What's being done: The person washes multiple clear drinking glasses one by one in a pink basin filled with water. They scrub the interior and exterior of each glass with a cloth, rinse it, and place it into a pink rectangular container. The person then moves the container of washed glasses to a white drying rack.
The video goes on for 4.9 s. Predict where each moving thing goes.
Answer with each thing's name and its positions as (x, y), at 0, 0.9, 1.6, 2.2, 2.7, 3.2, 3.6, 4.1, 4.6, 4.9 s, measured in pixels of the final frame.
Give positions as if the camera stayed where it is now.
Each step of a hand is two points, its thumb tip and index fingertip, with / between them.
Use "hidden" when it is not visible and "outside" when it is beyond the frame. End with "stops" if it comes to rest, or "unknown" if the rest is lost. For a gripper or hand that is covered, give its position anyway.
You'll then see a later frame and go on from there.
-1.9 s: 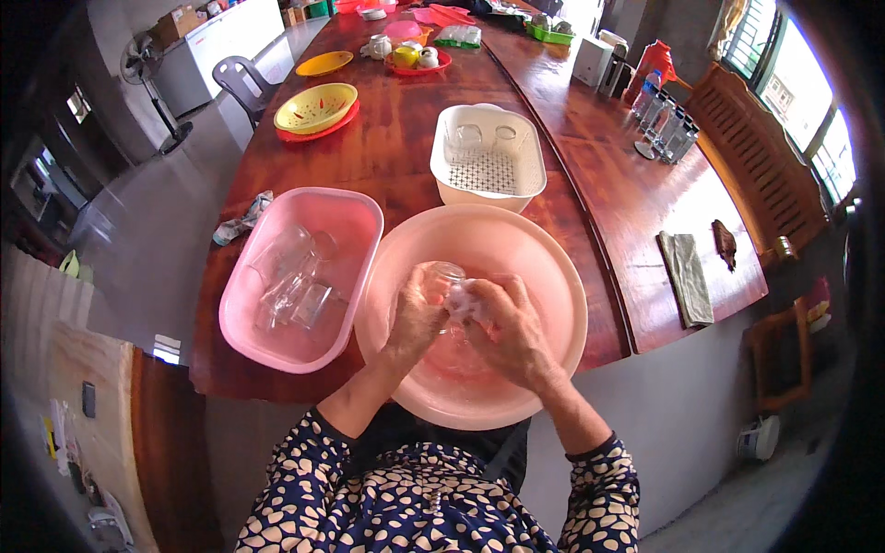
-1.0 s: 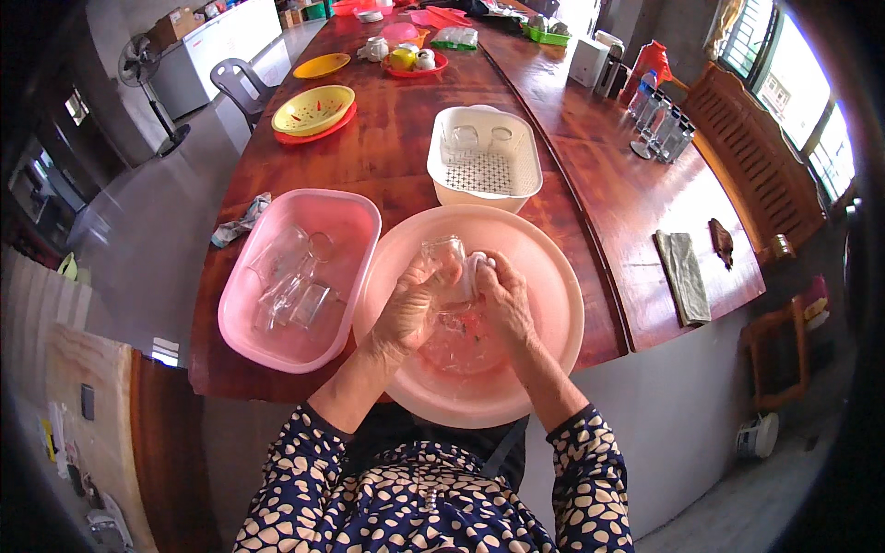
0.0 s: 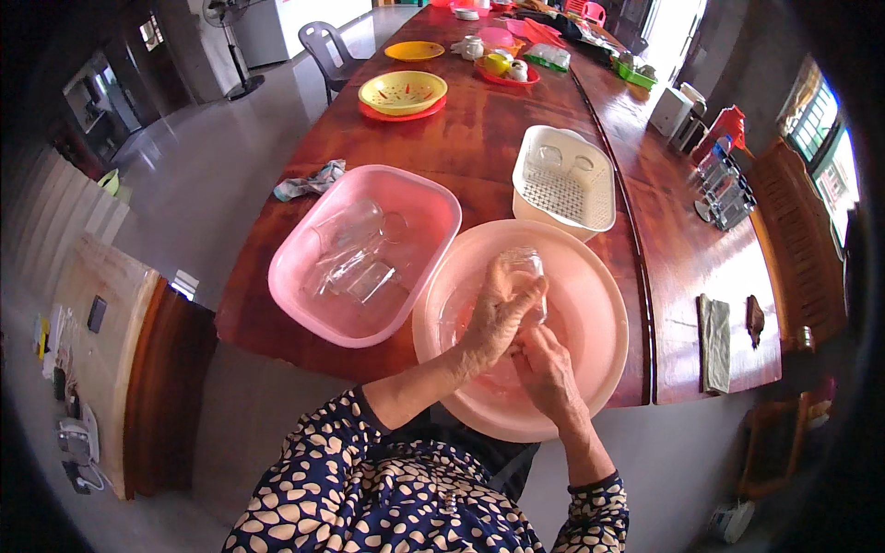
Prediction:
clear drinking glass: (524, 286) (366, 226) (370, 232) hidden hidden hidden hidden hidden hidden hidden
small white washcloth: (521, 339) (509, 369) (513, 372) (507, 374) (520, 374) stops
white perforated plastic basket: (564, 182) (564, 182) (564, 182) (564, 182) (562, 178) (591, 193) (611, 235) (618, 243) stops
clear drinking glass: (548, 158) (548, 158) (548, 158) (548, 158) (548, 158) (548, 158) (548, 158) (577, 223) (577, 236) (594, 214)
clear glass with printed logo: (582, 166) (582, 166) (582, 166) (582, 166) (582, 166) (582, 166) (582, 166) (582, 166) (604, 215) (634, 216)
left hand: (542, 282)/(525, 257) (394, 250)/(372, 219) (403, 257)/(378, 228) (392, 258)/(370, 212) (431, 257)/(423, 217) (468, 259)/(465, 222) (521, 236)/(519, 209) (595, 232)/(587, 213) (586, 244)/(588, 234) (605, 241)/(605, 207)
right hand: (521, 353)/(521, 343) (529, 377)/(519, 365) (526, 374)/(524, 365) (519, 378)/(512, 357) (539, 215)/(554, 220) (608, 249)/(614, 247) (642, 292)/(647, 293) (630, 257)/(635, 235) (592, 230)/(598, 209) (625, 226)/(639, 203)

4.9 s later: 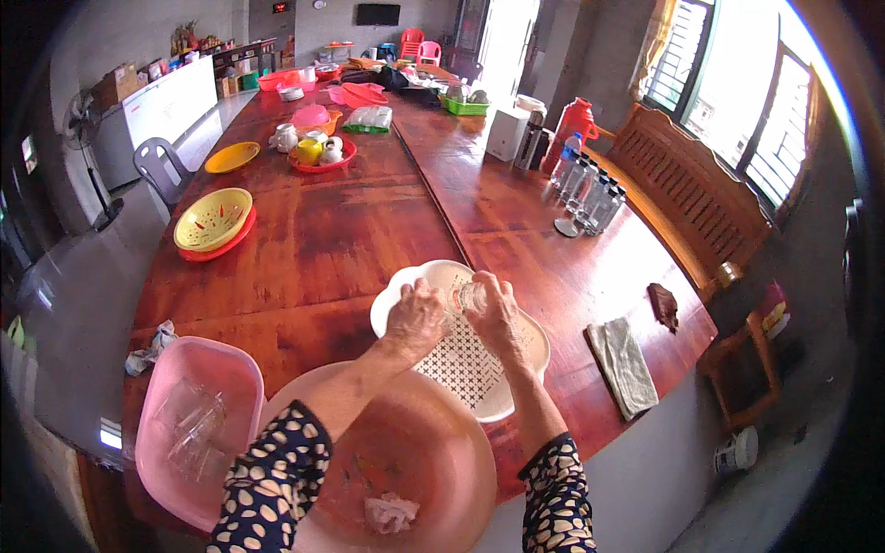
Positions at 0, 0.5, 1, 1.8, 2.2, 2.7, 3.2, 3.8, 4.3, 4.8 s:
small white washcloth: (391, 513) (391, 513) (391, 513) (312, 467) (322, 436) (359, 436) (370, 472) (338, 448) (387, 460) (336, 450)
clear drinking glass: (430, 304) (330, 426) (328, 446) (341, 430) (330, 434) (336, 433) (335, 428) (337, 436) (332, 428) (336, 437)
clear glass with printed logo: (472, 297) (439, 433) (400, 428) (367, 442) stops
left hand: (449, 334)/(438, 295) (317, 432)/(322, 415) (294, 440)/(319, 453) (307, 440)/(351, 432) (298, 436)/(340, 421) (294, 430)/(328, 423) (294, 427)/(327, 425) (300, 425)/(332, 424) (285, 425)/(309, 426) (294, 422)/(337, 422)
right hand: (467, 308)/(477, 277) (449, 443)/(452, 399) (398, 426)/(401, 401) (331, 487)/(307, 468) (337, 460)/(325, 429) (384, 450)/(386, 436) (374, 481)/(369, 464) (350, 459)/(345, 449) (406, 485)/(394, 471) (358, 462)/(346, 446)

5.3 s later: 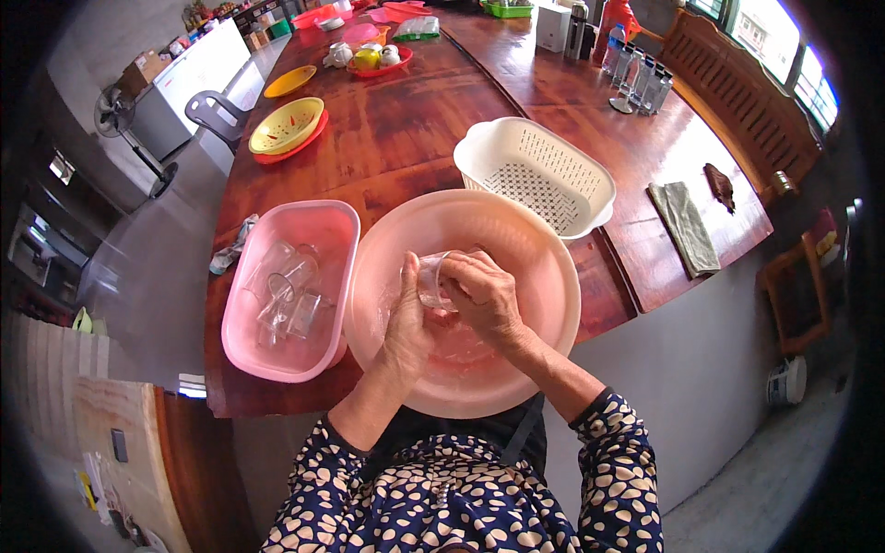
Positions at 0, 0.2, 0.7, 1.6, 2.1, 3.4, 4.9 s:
small white washcloth: (442, 282) (438, 287) (434, 288) (470, 311) (445, 302) (445, 255) (465, 339)
clear drinking glass: (434, 281) (431, 283) (426, 284) (409, 286) (428, 286) (424, 268) (328, 229)
left hand: (404, 255)/(442, 260) (404, 256)/(435, 262) (401, 257)/(437, 262) (383, 256)/(413, 268) (405, 259)/(424, 261) (411, 253)/(435, 253) (352, 225)/(320, 226)
right hand: (444, 286)/(441, 274) (442, 292)/(436, 279) (439, 287)/(426, 270) (470, 311)/(466, 302) (463, 315)/(456, 303) (461, 244)/(446, 238) (463, 337)/(459, 324)

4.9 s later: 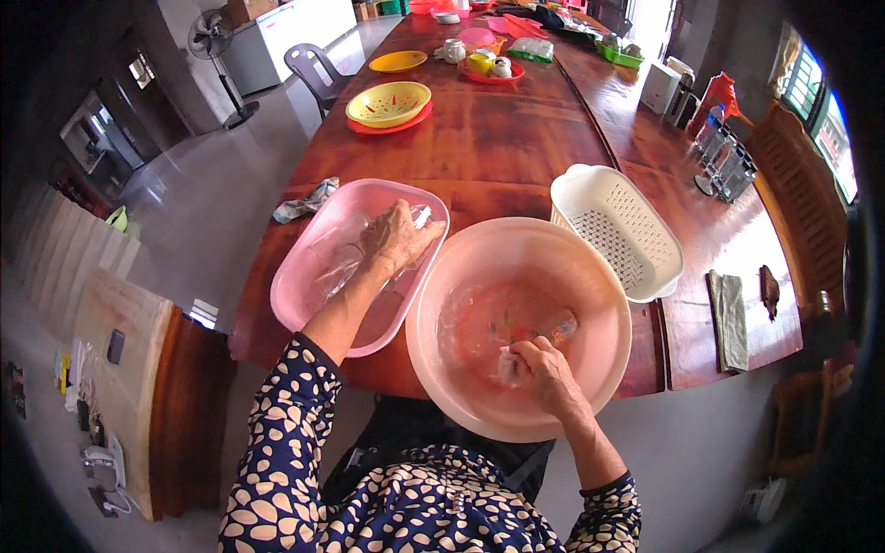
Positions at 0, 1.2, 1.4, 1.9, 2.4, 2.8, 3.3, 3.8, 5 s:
small white washcloth: (513, 366) (539, 367) (528, 365) (521, 307) (530, 283) (548, 262) (536, 279) (531, 336) (523, 300)
clear glass with printed logo: (557, 328) (557, 328) (579, 318) (587, 293) (537, 281) (550, 289) (552, 291) (539, 287) (518, 288)
left hand: (441, 224)/(406, 213) (550, 305)/(538, 268) (551, 339)/(551, 298) (537, 298)/(549, 286) (512, 278)/(529, 274) (516, 275)/(545, 274) (519, 287)/(541, 276) (491, 265)/(512, 270) (502, 275)/(528, 287)
right hand: (513, 365)/(512, 351) (532, 374)/(531, 361) (531, 384)/(526, 370) (534, 316)/(534, 288) (534, 305)/(532, 277) (551, 274)/(555, 251) (542, 297)/(549, 272) (541, 340)/(549, 330) (533, 316)/(532, 293)

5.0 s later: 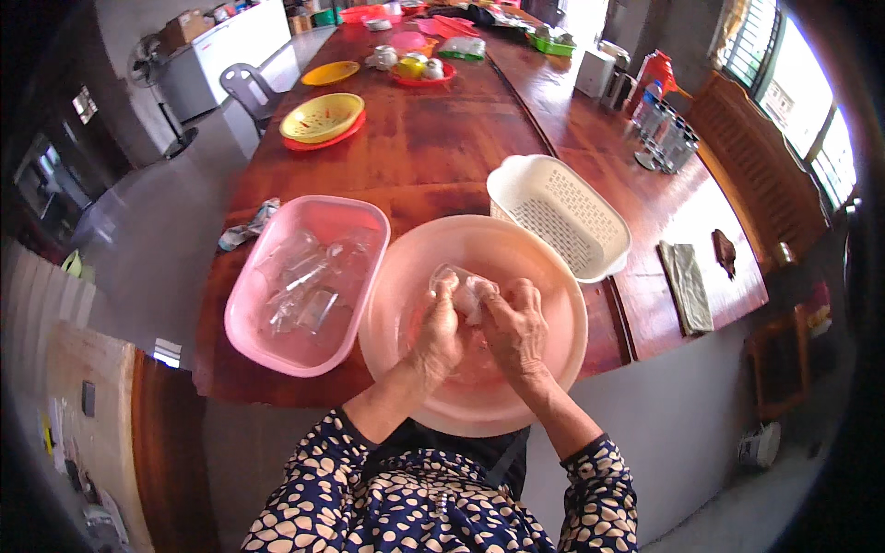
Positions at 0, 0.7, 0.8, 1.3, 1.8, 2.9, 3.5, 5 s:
small white washcloth: (472, 296) (463, 335) (460, 329) (443, 292) (460, 266) (483, 324) (451, 286) (477, 306)
left hand: (447, 274)/(475, 282) (440, 272)/(439, 275) (443, 272)/(439, 273) (436, 273)/(455, 284) (443, 263)/(468, 270) (414, 256)/(438, 263) (436, 276)/(455, 267) (436, 268)/(457, 271)
right hand: (483, 309)/(480, 287) (483, 343)/(480, 328) (498, 330)/(503, 318) (440, 320)/(451, 298) (469, 259)/(469, 247) (490, 325)/(495, 320) (460, 310)/(465, 282) (470, 310)/(472, 306)

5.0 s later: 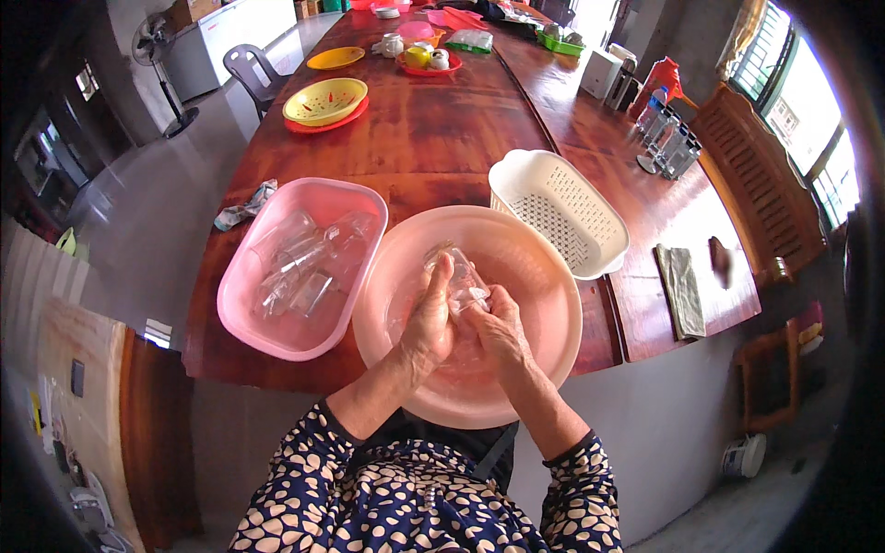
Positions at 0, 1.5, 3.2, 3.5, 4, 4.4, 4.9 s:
small white washcloth: (473, 297) (487, 262) (464, 296) (471, 327) (480, 305) (479, 273) (488, 304)
clear glass with printed logo: (455, 278) (460, 284) (447, 279) (443, 279) (427, 288) (446, 280) (468, 271)
left hand: (434, 257)/(455, 261) (467, 277)/(472, 265) (439, 261)/(457, 270) (439, 263)/(445, 264) (432, 268)/(423, 264) (459, 276)/(457, 255) (463, 266)/(458, 248)
right hand: (466, 301)/(468, 297) (491, 267)/(479, 262) (467, 320)/(461, 292) (478, 342)/(470, 328) (477, 315)/(476, 304) (488, 274)/(479, 257) (491, 295)/(479, 293)

